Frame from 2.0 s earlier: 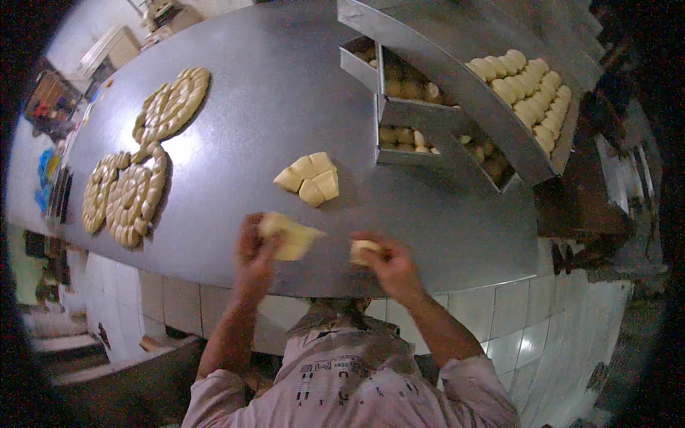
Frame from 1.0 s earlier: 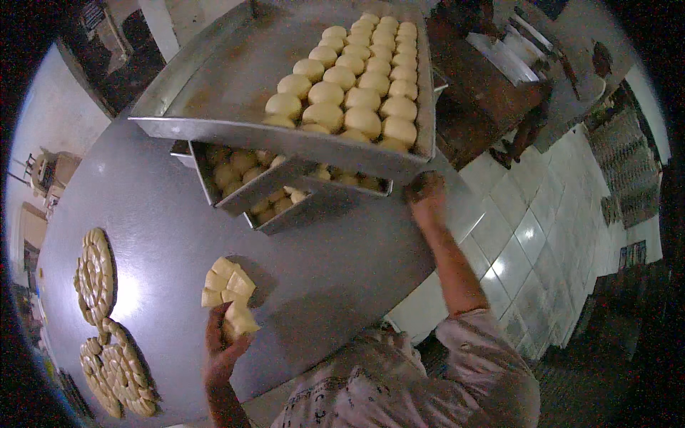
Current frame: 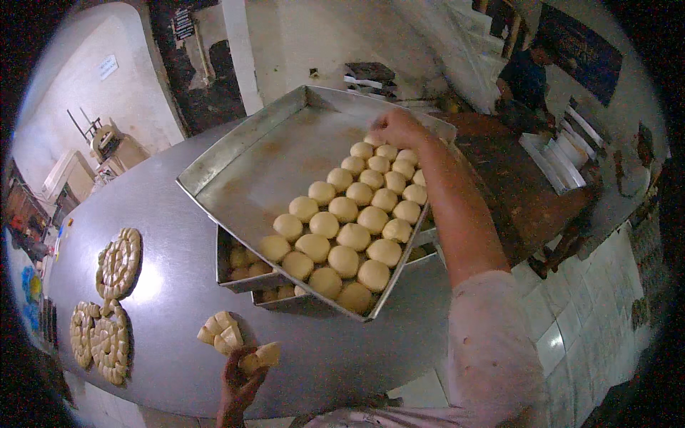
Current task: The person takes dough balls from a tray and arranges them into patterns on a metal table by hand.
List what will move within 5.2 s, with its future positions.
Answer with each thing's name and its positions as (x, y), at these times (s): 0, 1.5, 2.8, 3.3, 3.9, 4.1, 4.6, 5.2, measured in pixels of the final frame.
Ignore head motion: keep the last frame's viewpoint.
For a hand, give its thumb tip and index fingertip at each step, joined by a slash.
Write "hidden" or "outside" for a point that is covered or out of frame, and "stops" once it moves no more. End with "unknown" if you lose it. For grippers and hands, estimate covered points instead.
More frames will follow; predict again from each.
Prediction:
dough piece: (268, 354) (421, 296) (378, 135) stops
dough piece: (249, 363) (230, 363) (250, 377) (370, 364) (374, 344) (388, 341) (423, 329) (396, 122)
dough piece: (205, 335) (205, 335) (205, 335) (205, 335) (153, 330) (163, 347) (203, 334) (201, 379)
left hand: (268, 371)/(253, 350) (228, 360)/(233, 352) (260, 380)/(249, 372) (198, 354)/(194, 344) (151, 327)/(154, 322) (168, 347)/(160, 337) (204, 343)/(199, 330) (208, 370)/(199, 367)
right hand: (384, 96)/(392, 90) (413, 305)/(419, 296) (443, 83)/(429, 78) (362, 361)/(361, 342) (353, 350)/(361, 334) (390, 307)/(396, 301) (418, 330)/(424, 318) (411, 93)/(416, 89)

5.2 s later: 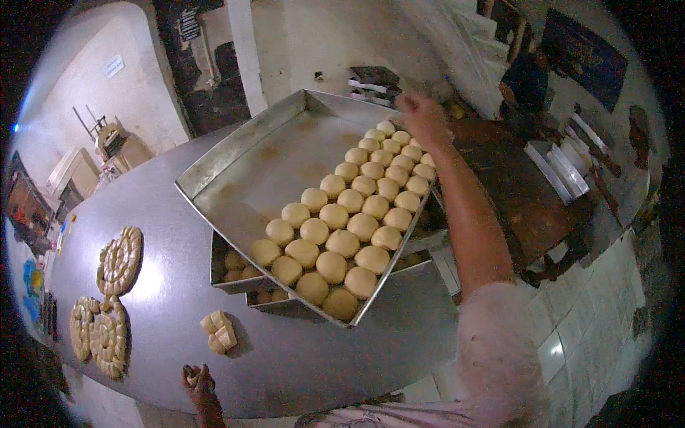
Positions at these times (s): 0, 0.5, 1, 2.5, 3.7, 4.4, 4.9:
dough piece: (193, 378) (312, 379) hidden (267, 116) hidden (244, 234) (244, 234)
dough piece: (217, 343) (217, 343) (225, 350) (220, 381) hidden hidden (413, 136)
dough piece: (227, 337) (227, 337) (227, 337) (227, 337) (280, 407) (266, 361) (242, 376)
left hand: (200, 369)/(191, 366) (290, 393)/(290, 379) (227, 359)/(216, 340) (234, 373)/(225, 377) (268, 407)/(270, 396) (277, 369)/(268, 355) (252, 366)/(247, 371)
right hand: (401, 98)/(408, 94) (319, 384)/(308, 370) (349, 370)/(358, 355) (265, 141)/(258, 124) (394, 319)/(404, 312) (399, 318)/(404, 308) (405, 153)/(413, 111)

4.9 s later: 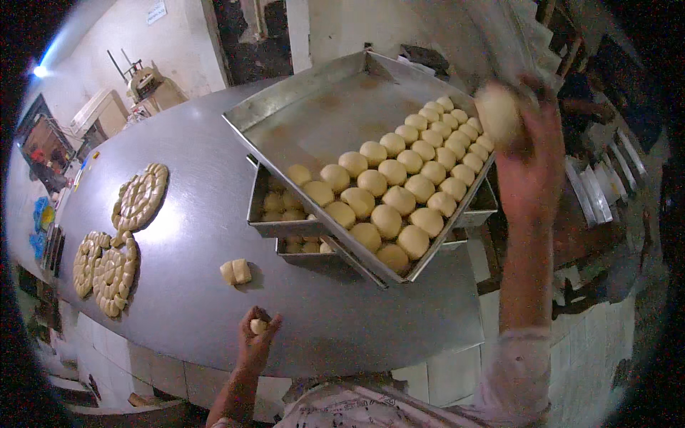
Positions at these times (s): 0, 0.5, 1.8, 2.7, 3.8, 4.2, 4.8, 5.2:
dough piece: (498, 113) (327, 158) stops
dough piece: (258, 325) (287, 321) (414, 314) (349, 143) stops
dough piece: (242, 271) (242, 271) (271, 294) (273, 298) (446, 301) (463, 292) (490, 276) (362, 135)
dough piece: (228, 273) (228, 273) (264, 289) (247, 307) (225, 308) (277, 303) (257, 307) (257, 320)
left hand: (274, 316)/(267, 321) (284, 335)/(293, 320) (266, 288)/(265, 280) (263, 318)/(251, 292) (247, 309)/(235, 306) (286, 310)/(277, 301) (276, 311)/(262, 309) (266, 313)/(258, 310)
right hand: (498, 125)/(512, 89) (314, 323)/(297, 300) (416, 307)/(426, 295) (371, 103)/(371, 94) (427, 300)/(436, 296) (445, 282)/(452, 279) (498, 270)/(501, 258) (428, 72)/(434, 67)

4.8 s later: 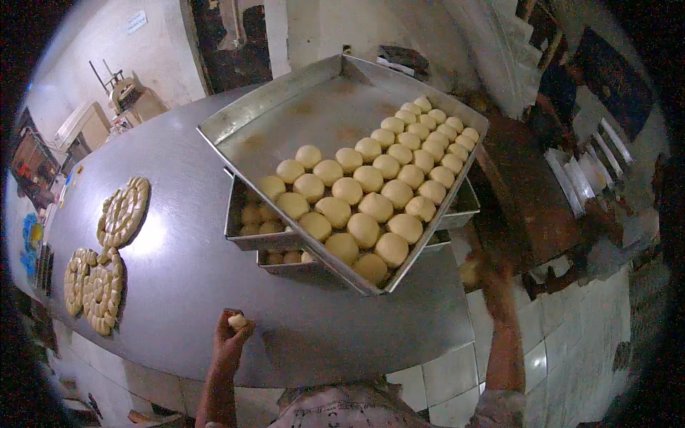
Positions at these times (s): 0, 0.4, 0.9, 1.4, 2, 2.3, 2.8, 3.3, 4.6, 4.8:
dough piece: (470, 273) (326, 142) (322, 144) (322, 144) (320, 145) (319, 149) hidden hidden hidden (330, 142)
dough piece: (237, 321) (248, 329) (352, 351) (417, 315) (416, 319) (530, 176) hidden hidden hidden (350, 133)
dough piece: hidden hidden hidden hidden hidden hidden hidden hidden (243, 292) (213, 288)
left hand: (257, 324)/(242, 323) (246, 327)/(238, 325) (230, 341)/(253, 346) (233, 135)/(247, 137) (333, 116)/(319, 132) (334, 125)/(322, 124) (182, 215)/(187, 210) (120, 331)/(122, 336) (245, 299)/(239, 289) (217, 287)/(208, 273)
right hand: (477, 267)/(479, 254) (389, 73)/(396, 67) (333, 357)/(330, 341) (399, 316)/(413, 302) (417, 313)/(424, 295) (523, 180)/(530, 158) (477, 128)/(488, 102) (273, 339)/(263, 317) (408, 292)/(416, 278) (403, 313)/(414, 300)

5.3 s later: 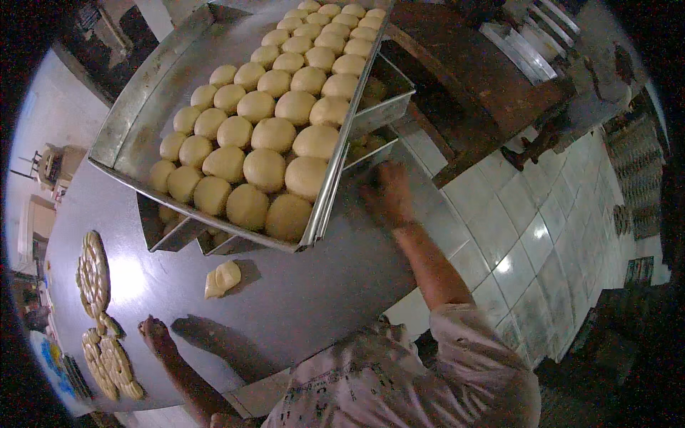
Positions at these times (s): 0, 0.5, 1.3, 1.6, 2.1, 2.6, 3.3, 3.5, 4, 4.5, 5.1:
dough piece: (408, 221) (429, 200) hidden hidden hidden (231, 62) stops
dough piece: (147, 324) (164, 329) (273, 317) (377, 259) (394, 242) (412, 223) (235, 49) stops
dough piece: (229, 274) (229, 274) (229, 274) (229, 274) (250, 274) (219, 299) (225, 326) (263, 335) (342, 266) (331, 137) outside
dough piece: (215, 285) (215, 285) (215, 285) (215, 285) (241, 285) (211, 311) (217, 344) (251, 337) (190, 344) (224, 305) (220, 325)
left hand: (149, 321)/(147, 324) (166, 327)/(158, 321) (243, 345)/(253, 328) (204, 310)/(201, 298) (248, 290)/(238, 275) (220, 316)/(212, 304) (231, 349)/(214, 336) (255, 341)/(247, 328) (202, 338)/(192, 342) (232, 317)/(220, 304) (227, 320)/(215, 328)
right hand: (365, 204)/(373, 191) (418, 204)/(415, 189) (243, 329)/(223, 299) (359, 257)/(362, 240) (347, 234)/(353, 224) (403, 226)/(399, 209) (181, 324)/(152, 275) (283, 352)/(266, 336) (338, 255)/(346, 238) (372, 218)/(375, 200) outside

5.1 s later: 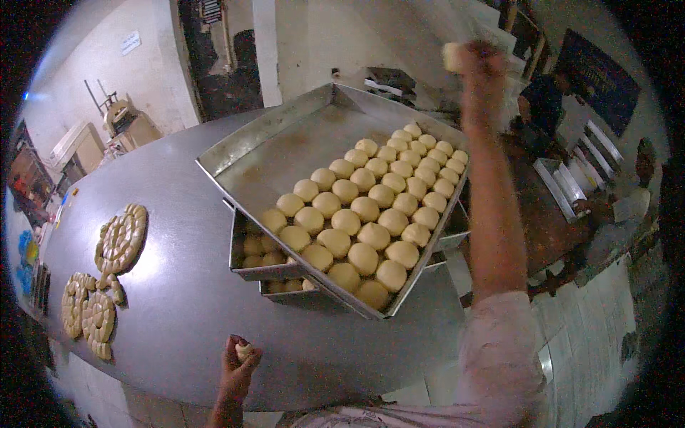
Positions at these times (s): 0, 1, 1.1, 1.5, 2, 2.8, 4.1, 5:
dough piece: (244, 351) (356, 352) (362, 352) (402, 346) (371, 349) (381, 127) hidden hidden
dough piece: hidden (108, 355) (110, 351) (104, 342) (179, 321) (231, 350) (411, 332) (405, 123)
dough piece: hidden hidden hidden hidden (163, 317) (207, 353) (212, 338) (229, 350)
left hand: (257, 351)/(241, 351) (115, 354)/(109, 359) (110, 351)/(104, 359) (113, 342)/(106, 343) (165, 325)/(165, 313) (216, 352)/(210, 341) (216, 344)/(216, 333) (236, 350)/(228, 345)
right hand: (455, 66)/(463, 56) (333, 348)/(341, 334) (348, 350)/(357, 337) (390, 336)/(398, 330) (377, 342)/(381, 335) (403, 77)/(407, 71) (398, 336)/(409, 324) (421, 94)/(430, 88)

